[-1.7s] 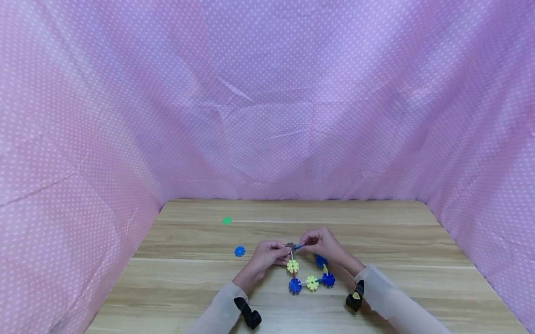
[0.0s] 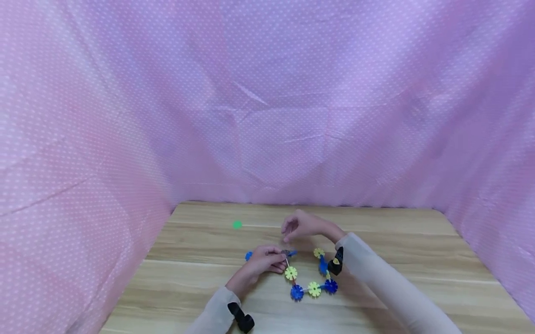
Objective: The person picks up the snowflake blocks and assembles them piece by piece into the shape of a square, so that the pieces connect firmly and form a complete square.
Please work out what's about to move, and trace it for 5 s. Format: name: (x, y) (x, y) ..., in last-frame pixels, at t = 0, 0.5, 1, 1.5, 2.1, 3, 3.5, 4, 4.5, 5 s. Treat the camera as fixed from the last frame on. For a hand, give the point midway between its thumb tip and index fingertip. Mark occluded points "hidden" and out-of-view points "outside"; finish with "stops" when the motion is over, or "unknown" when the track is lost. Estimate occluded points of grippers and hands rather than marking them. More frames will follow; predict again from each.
multicolored snowflake block frame: (308, 276) (308, 278) (306, 278) (306, 277) (307, 277) (316, 279) (325, 274) stops
green snowflake block: (237, 225) (237, 225) (237, 224) (256, 227) (295, 239) (308, 253) (308, 253) (306, 257) (305, 260) (304, 261)
blue snowflake block: (292, 253) (291, 256) (290, 256) (291, 256) (293, 253) (300, 258) (301, 263) hidden hidden hidden
left hand: (285, 260) (284, 263) (284, 263) (285, 260) (286, 258) (292, 266) (299, 270) (304, 270) stops
right hand: (282, 240) (248, 224) (234, 228) (254, 230) (294, 238) (307, 252) (304, 250) (302, 255) stops

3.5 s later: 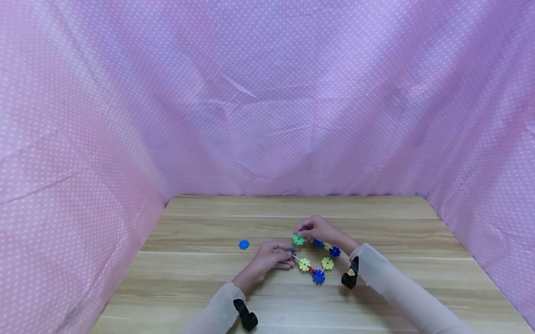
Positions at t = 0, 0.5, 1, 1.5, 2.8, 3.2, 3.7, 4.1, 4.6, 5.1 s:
multicolored snowflake block frame: (315, 258) (316, 258) (315, 259) (314, 258) (307, 257) (303, 258) stops
green snowflake block: (298, 239) (297, 243) (296, 246) (295, 247) (290, 249) (286, 252) stops
blue snowflake block: (244, 245) (244, 245) (244, 245) (244, 245) (244, 245) (244, 245) (244, 245) (243, 246) (251, 243) (257, 236)
left hand: (291, 256) (296, 256) (297, 258) (297, 257) (291, 262) (287, 265) stops
right hand: (295, 237) (294, 241) (292, 244) (291, 244) (267, 232) (248, 240) (250, 243) (243, 247) (249, 246) (257, 238)

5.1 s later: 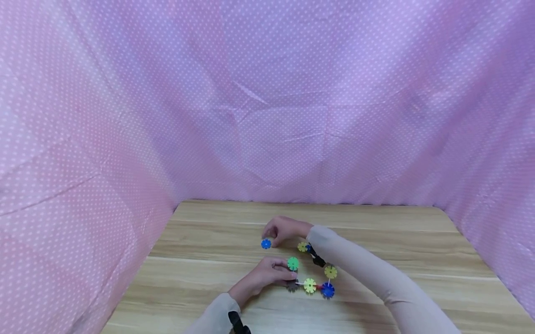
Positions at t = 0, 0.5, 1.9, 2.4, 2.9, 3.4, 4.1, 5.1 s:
blue snowflake block: (266, 244) (265, 245) (288, 235) (299, 245) (299, 250) stops
right hand: (266, 246) (264, 248) (287, 236) (298, 246) (298, 250) (298, 252) (296, 252) (302, 241)

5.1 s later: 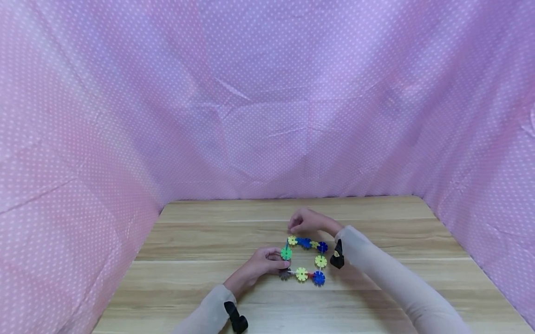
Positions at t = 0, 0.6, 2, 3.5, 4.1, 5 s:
left hand: (287, 263) (286, 253) (287, 243) (292, 245) stops

